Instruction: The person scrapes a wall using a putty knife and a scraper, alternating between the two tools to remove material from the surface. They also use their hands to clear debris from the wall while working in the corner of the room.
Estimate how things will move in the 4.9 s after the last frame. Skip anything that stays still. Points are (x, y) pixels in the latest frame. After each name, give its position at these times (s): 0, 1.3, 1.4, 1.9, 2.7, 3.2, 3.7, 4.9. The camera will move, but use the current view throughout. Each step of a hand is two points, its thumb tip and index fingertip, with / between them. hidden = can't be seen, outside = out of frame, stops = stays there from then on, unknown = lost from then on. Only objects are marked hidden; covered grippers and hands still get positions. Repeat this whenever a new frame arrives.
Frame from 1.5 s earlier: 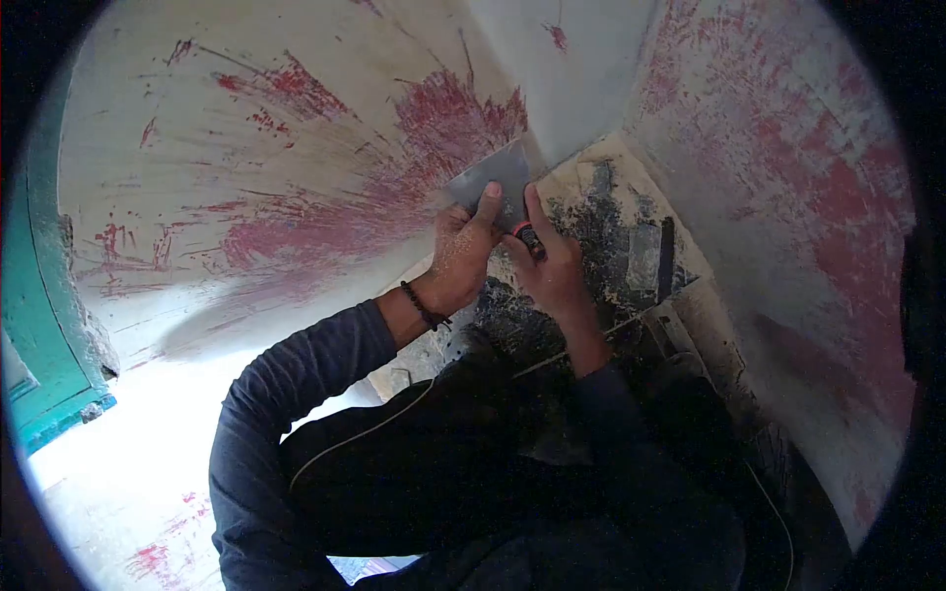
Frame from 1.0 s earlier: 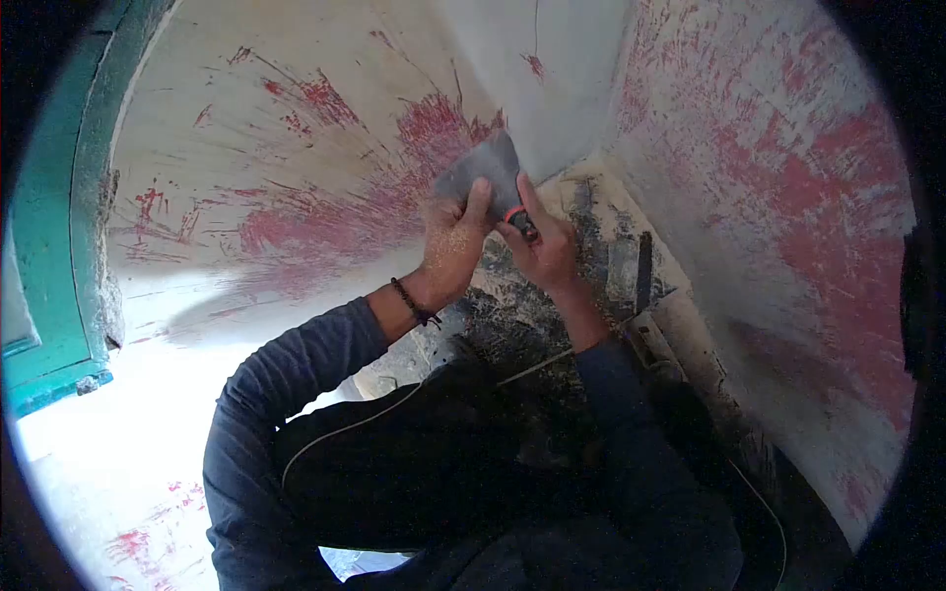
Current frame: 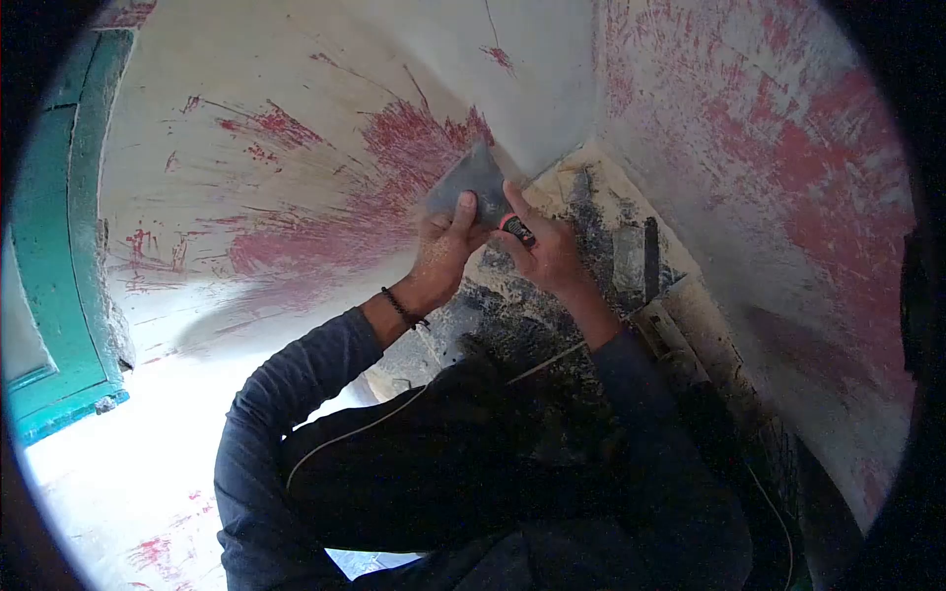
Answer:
wide metal putty knife with red and black handle: (482, 194) (481, 206) (480, 206) (491, 175) (485, 179) (481, 189) (483, 210) (489, 178)
left hand: (468, 200)/(488, 212) (471, 204)/(485, 229) (470, 204)/(486, 226) (485, 181)/(506, 197) (483, 166)/(492, 157) (481, 179)/(492, 175) (480, 202)/(495, 215) (479, 159)/(502, 177)
right hand: (498, 238)/(507, 185) (493, 247)/(508, 191) (494, 246)/(506, 191) (507, 223)/(522, 163) (516, 227)/(523, 172) (513, 235)/(518, 182) (508, 248)/(514, 202) (521, 225)/(527, 172)

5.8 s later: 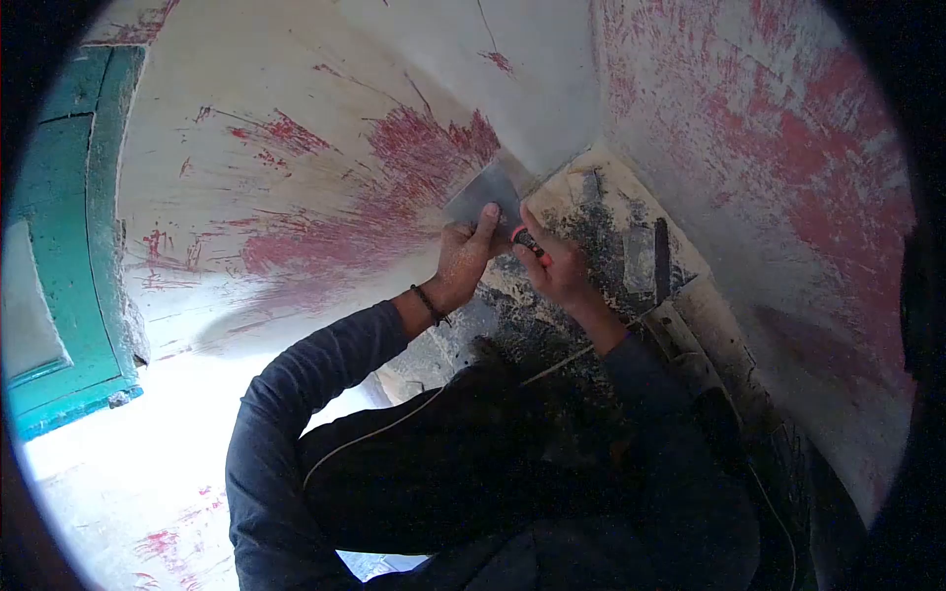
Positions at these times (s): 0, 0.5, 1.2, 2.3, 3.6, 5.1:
wide metal putty knife with red and black handle: (497, 210) (502, 167) (497, 191) (498, 193) (501, 206) (501, 164)
left hand: (492, 202)/(509, 220) (500, 166)/(515, 182) (500, 186)/(509, 194) (499, 189)/(512, 205) (499, 205)/(515, 234) (500, 170)/(531, 205)
right hand: (519, 248)/(523, 205) (528, 219)/(537, 168) (522, 236)/(529, 190) (527, 235)/(529, 190) (524, 248)/(530, 206) (535, 217)/(540, 162)

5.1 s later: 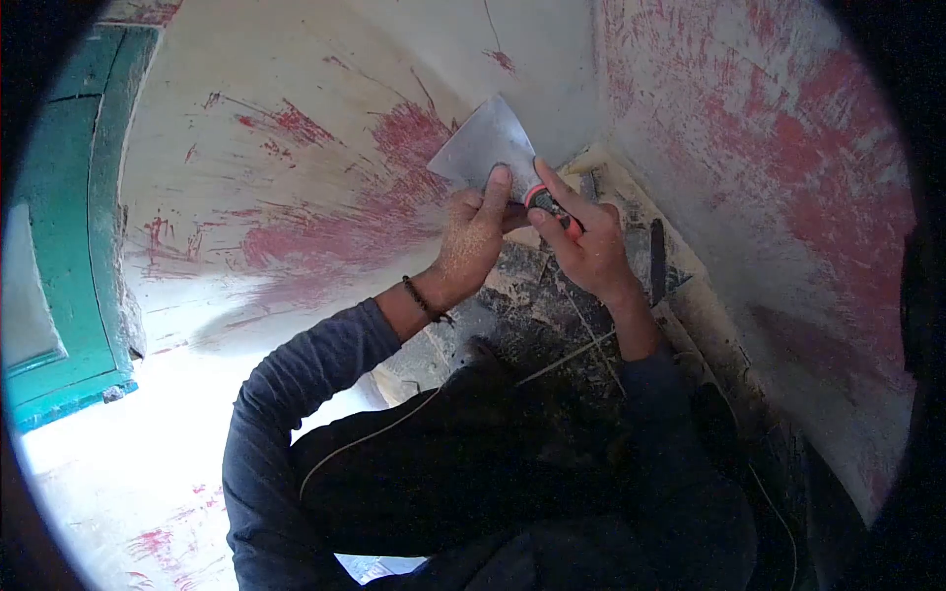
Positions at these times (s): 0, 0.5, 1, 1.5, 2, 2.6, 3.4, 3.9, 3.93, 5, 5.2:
wide metal putty knife with red and black handle: (501, 163) (497, 168) (494, 186) (490, 184) (495, 175) (491, 125) (499, 179) (500, 168) (501, 168) (499, 153) (503, 93)
left hand: (500, 168)/(530, 203) (503, 171)/(515, 209) (499, 191)/(514, 219) (496, 183)/(513, 198) (497, 172)/(519, 193) (492, 124)/(513, 179) (499, 182)/(519, 211) (505, 168)/(526, 196) (505, 167)/(525, 194) (503, 150)/(511, 193) (500, 110)/(522, 157)
right hand: (534, 215)/(539, 161) (535, 222)/(539, 168) (523, 234)/(530, 185) (523, 235)/(530, 184) (530, 226)/(538, 173) (524, 183)/(537, 122) (525, 228)/(534, 181) (528, 219)/(539, 170) (528, 219)/(539, 170) (524, 206)/(538, 155) (533, 155)/(557, 98)

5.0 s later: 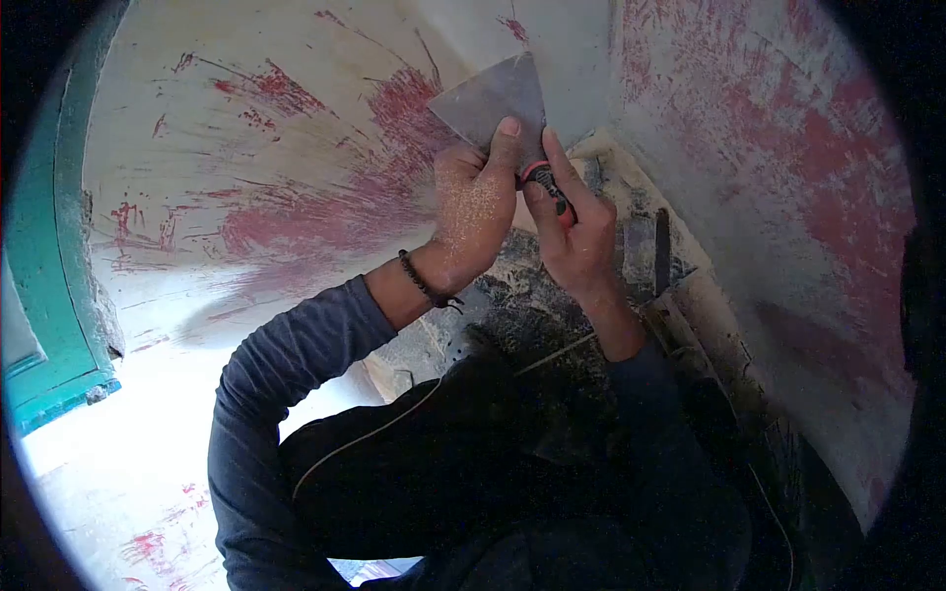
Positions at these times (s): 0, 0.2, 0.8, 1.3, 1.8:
wide metal putty knife with red and black handle: (507, 129) (516, 61) (509, 153) (489, 162) (488, 159)
left hand: (512, 125)/(518, 172) (514, 78)/(535, 132) (505, 156)/(518, 174) (495, 155)/(503, 190) (499, 150)/(495, 191)
right hand: (534, 186)/(550, 132) (547, 130)/(574, 70) (532, 204)/(548, 156) (516, 221)/(528, 169) (512, 223)/(524, 169)

